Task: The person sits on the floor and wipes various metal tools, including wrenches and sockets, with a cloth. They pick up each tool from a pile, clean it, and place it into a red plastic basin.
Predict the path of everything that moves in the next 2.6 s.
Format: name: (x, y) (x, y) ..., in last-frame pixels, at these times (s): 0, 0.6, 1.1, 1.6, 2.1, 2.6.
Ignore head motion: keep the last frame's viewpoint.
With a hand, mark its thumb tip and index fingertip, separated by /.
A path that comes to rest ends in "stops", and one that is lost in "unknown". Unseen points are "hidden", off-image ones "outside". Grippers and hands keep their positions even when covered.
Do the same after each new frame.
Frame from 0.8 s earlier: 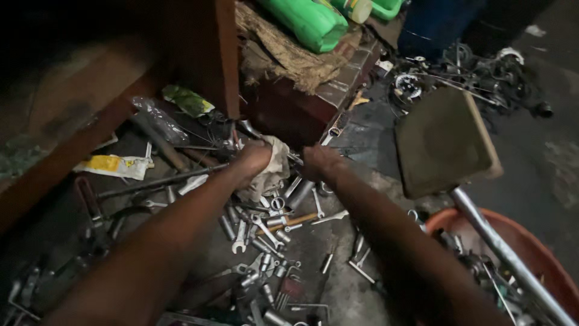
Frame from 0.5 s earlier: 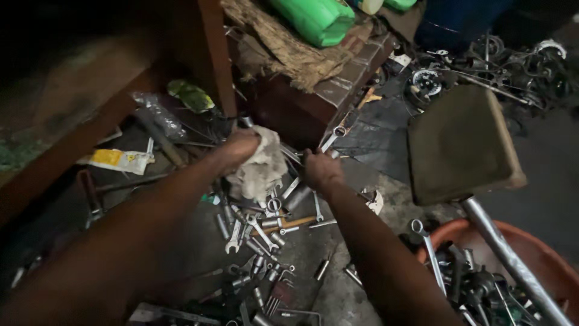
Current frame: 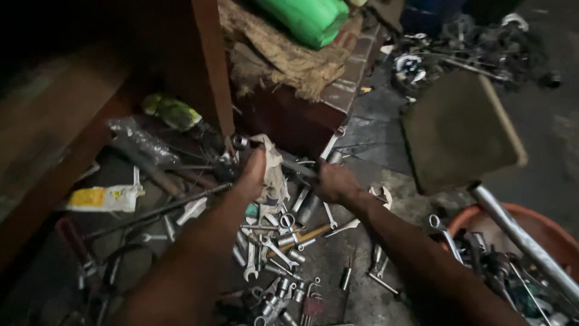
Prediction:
dirty beige cloth: (271, 172) (299, 174) (285, 159) (270, 160) (271, 179) (289, 161)
long silver wrench: (291, 166) (284, 160) (296, 183) (321, 175) (324, 192) (324, 173)
left hand: (266, 149)/(267, 152) (305, 154)/(317, 155) (273, 146)/(281, 142) (266, 143)/(274, 139) (268, 180)/(280, 174) (290, 150)/(295, 146)
right hand: (313, 178)/(321, 168) (298, 191)/(304, 141) (328, 231)/(319, 182) (367, 223)/(375, 210) (385, 219)/(385, 206) (371, 196)/(376, 193)

